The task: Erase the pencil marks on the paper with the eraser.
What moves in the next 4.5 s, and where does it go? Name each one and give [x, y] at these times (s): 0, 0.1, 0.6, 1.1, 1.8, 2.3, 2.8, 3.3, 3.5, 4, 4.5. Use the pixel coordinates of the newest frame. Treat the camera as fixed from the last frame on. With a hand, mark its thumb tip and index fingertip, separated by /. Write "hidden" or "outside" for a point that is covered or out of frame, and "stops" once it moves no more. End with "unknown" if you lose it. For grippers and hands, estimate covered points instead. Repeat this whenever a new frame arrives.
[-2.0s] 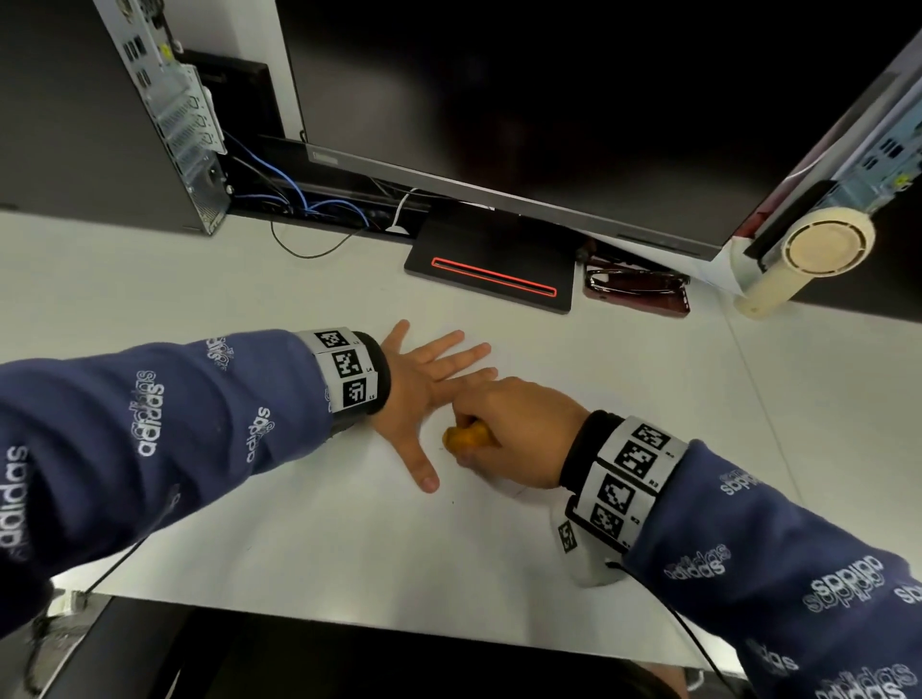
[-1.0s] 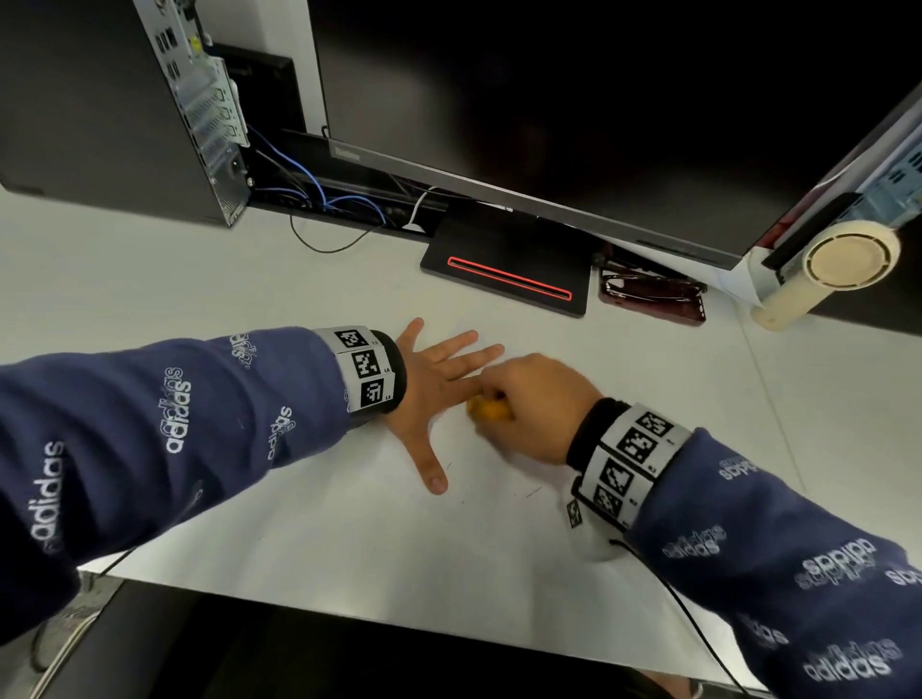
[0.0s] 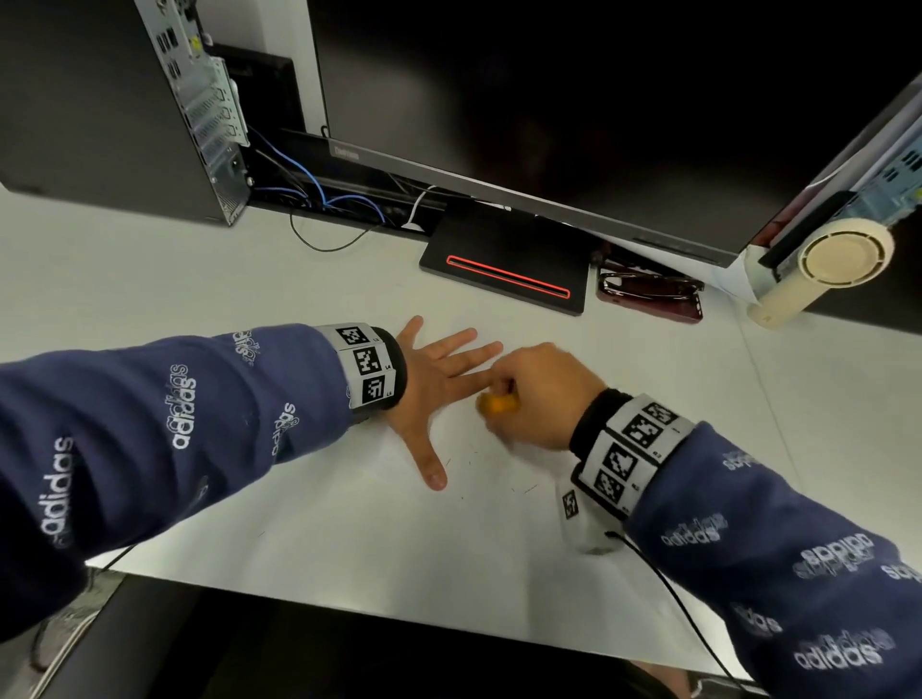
orange eraser: [497, 404] [476, 453] [512, 390] [488, 481] [504, 477] [527, 411] [492, 425] [499, 426] [512, 389] [481, 426] [461, 436]
right hand: [486, 405]/[509, 414] [466, 458]/[498, 464] [497, 396]/[523, 405] [477, 490]/[510, 485] [494, 488]/[529, 483] [510, 412]/[542, 420] [478, 425]/[519, 438] [487, 422]/[536, 443] [495, 390]/[534, 411] [465, 424]/[501, 444] [449, 434]/[479, 449]

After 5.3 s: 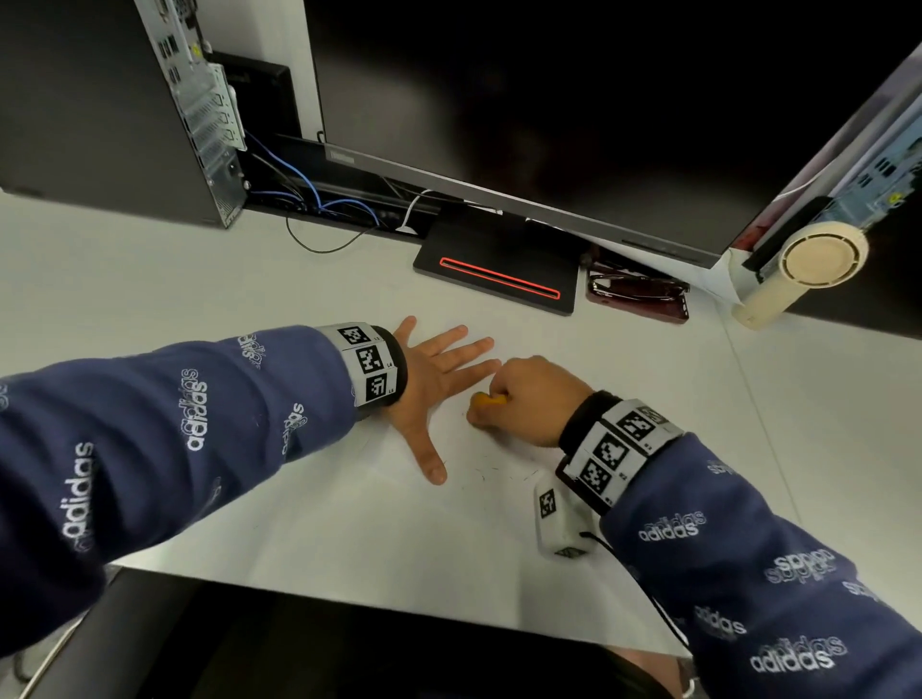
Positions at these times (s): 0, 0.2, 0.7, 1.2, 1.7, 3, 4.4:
orange eraser: [487, 402] [493, 406] [501, 407] [541, 417] [520, 399] [440, 454] [499, 405]
left hand: [434, 483]/[489, 362] [434, 482]/[490, 361] [435, 480]/[490, 360] [479, 480]/[480, 375] [431, 458]/[470, 376] [417, 503]/[492, 378] [421, 505]/[490, 376]
right hand: [466, 413]/[511, 427] [473, 414]/[515, 433] [489, 416]/[534, 430] [531, 413]/[570, 450] [506, 399]/[545, 418] [428, 456]/[447, 460] [490, 400]/[510, 408]

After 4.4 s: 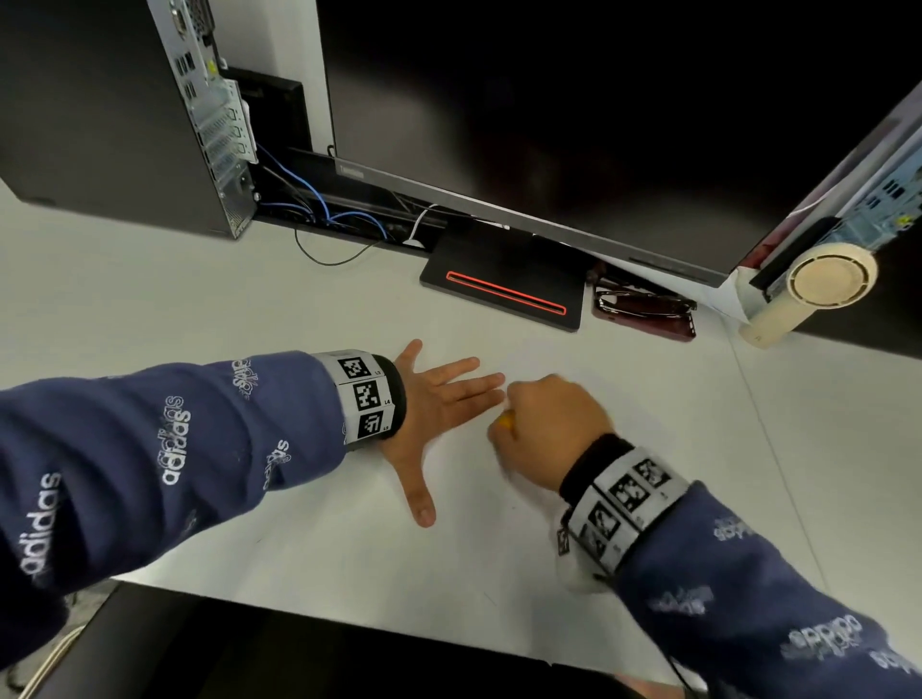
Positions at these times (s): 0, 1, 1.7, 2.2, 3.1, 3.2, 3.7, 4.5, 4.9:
orange eraser: [504, 422] [457, 470] [505, 403] [467, 445] [539, 413] [496, 460] [487, 478] [519, 429] [545, 406]
right hand: [494, 417]/[514, 426] [451, 472]/[478, 476] [500, 401]/[508, 400] [464, 441]/[476, 446] [525, 413]/[550, 420] [491, 458]/[514, 465] [477, 481]/[506, 485] [515, 424]/[538, 430] [530, 403]/[553, 412]

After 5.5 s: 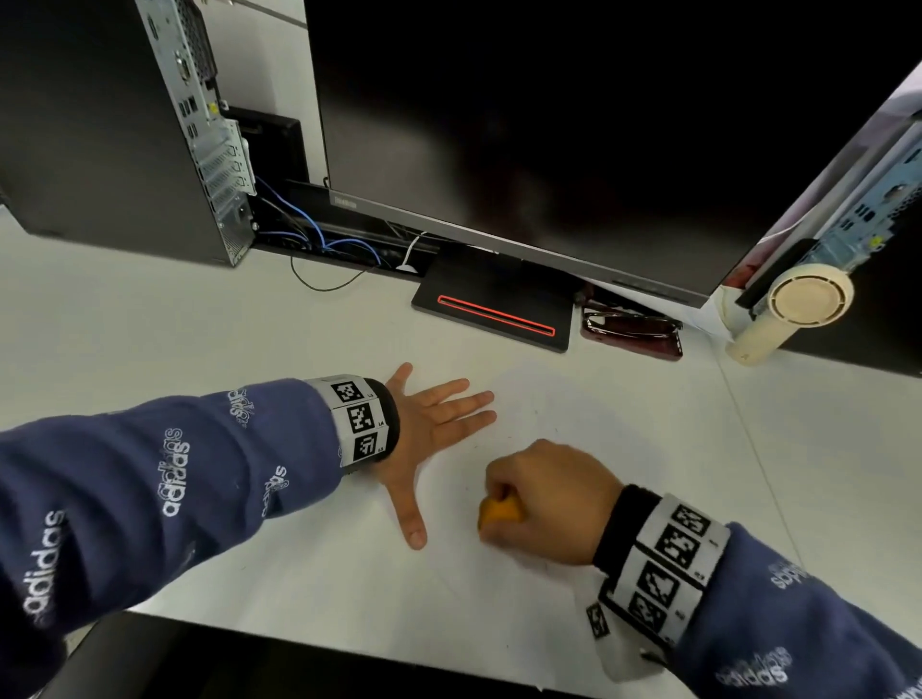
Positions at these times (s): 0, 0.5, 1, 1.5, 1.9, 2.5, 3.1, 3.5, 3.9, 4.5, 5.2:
orange eraser: [500, 510] [522, 504] [531, 450] [553, 430] [548, 460] [557, 448] [494, 450] [496, 419] [501, 411] [465, 494] [476, 443]
left hand: [413, 541]/[488, 413] [414, 542]/[487, 413] [414, 543]/[489, 414] [416, 543]/[491, 414] [417, 543]/[488, 411] [439, 509]/[492, 402] [430, 520]/[495, 400] stops
right hand: [484, 521]/[504, 511] [506, 520]/[515, 507] [517, 456]/[536, 454] [540, 435]/[561, 438] [529, 470]/[555, 467] [542, 454]/[558, 450] [479, 456]/[499, 449] [481, 419]/[498, 424] [489, 408]/[503, 420] [454, 500]/[493, 508] [469, 445]/[490, 452]

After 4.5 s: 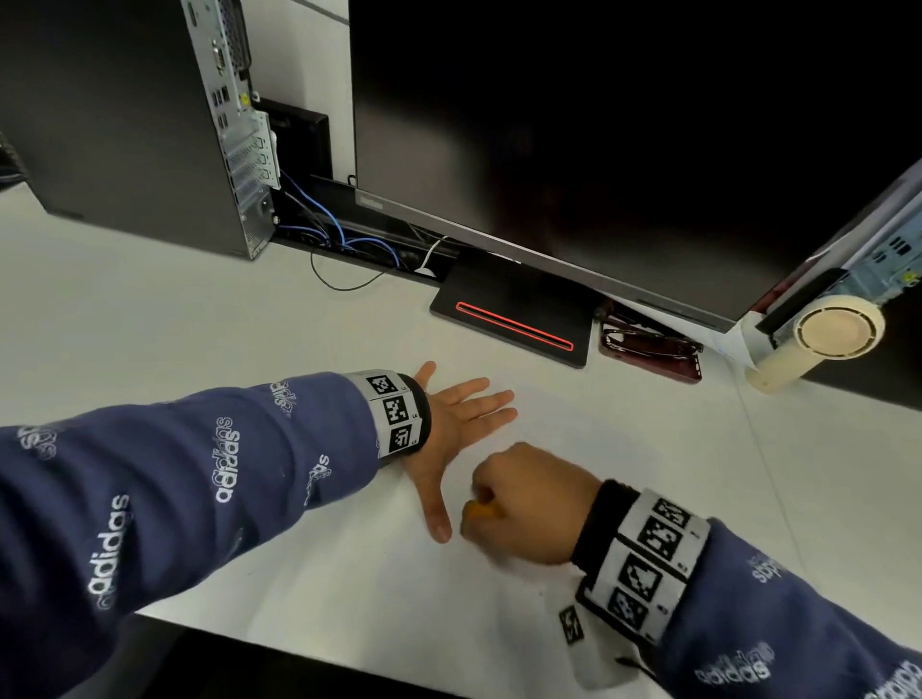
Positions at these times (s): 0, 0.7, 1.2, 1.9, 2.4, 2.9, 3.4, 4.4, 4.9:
orange eraser: [480, 512] [493, 459] [472, 497] [491, 454] [460, 503] [571, 490] [560, 490] [455, 452] [476, 424]
white sheet of paper: [532, 493] [532, 493] [532, 493] [532, 493] [532, 493] [557, 539] [557, 538] [546, 526] [546, 526]
left hand: [439, 539]/[509, 409] [436, 539]/[509, 409] [433, 540]/[510, 410] [436, 543]/[509, 408] [432, 540]/[510, 408] [484, 558]/[499, 418] [452, 500]/[496, 398] stops
right hand: [468, 517]/[508, 528] [485, 461]/[507, 469] [462, 503]/[483, 504] [489, 449]/[506, 457] [453, 503]/[475, 507] [556, 482]/[579, 498] [542, 494]/[541, 483] [448, 452]/[464, 451] [465, 427]/[480, 426]

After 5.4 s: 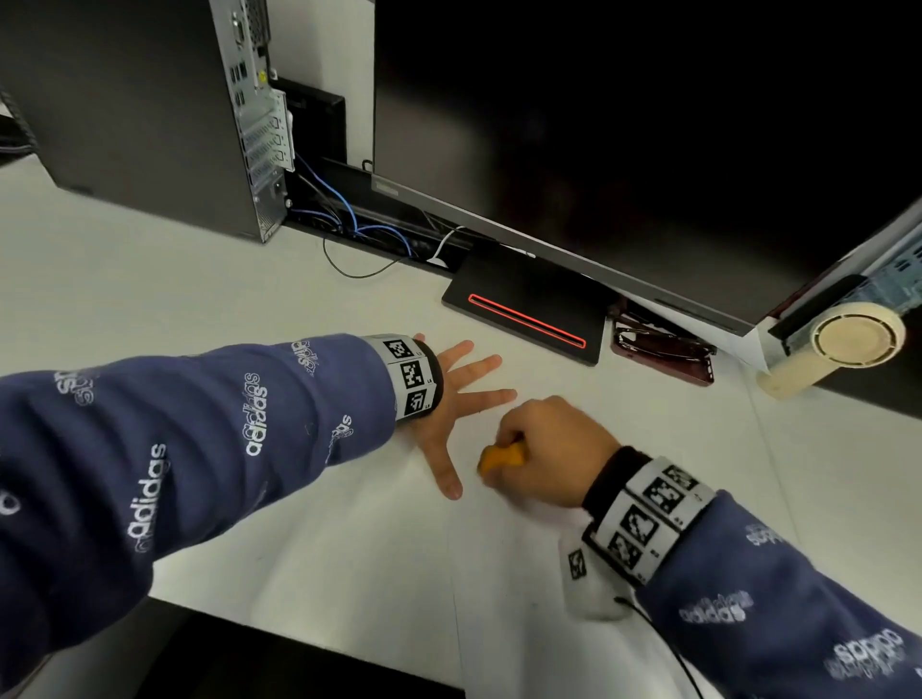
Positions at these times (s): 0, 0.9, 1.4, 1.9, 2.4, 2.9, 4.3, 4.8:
orange eraser: [501, 458] [514, 416] [476, 441] [475, 434] [492, 419] [489, 475] [487, 485] [502, 454]
left hand: [456, 494]/[508, 387] [455, 499]/[510, 396] [457, 497]/[501, 396] [452, 500]/[496, 399] [451, 501]/[503, 394] [448, 506]/[519, 394] [448, 518]/[525, 416] [448, 518]/[517, 411]
right hand: [486, 463]/[508, 464] [504, 410]/[523, 412] [470, 434]/[493, 440] [459, 437]/[481, 445] [468, 427]/[492, 432] [475, 486]/[494, 485] [476, 488]/[502, 498] [495, 453]/[515, 462]

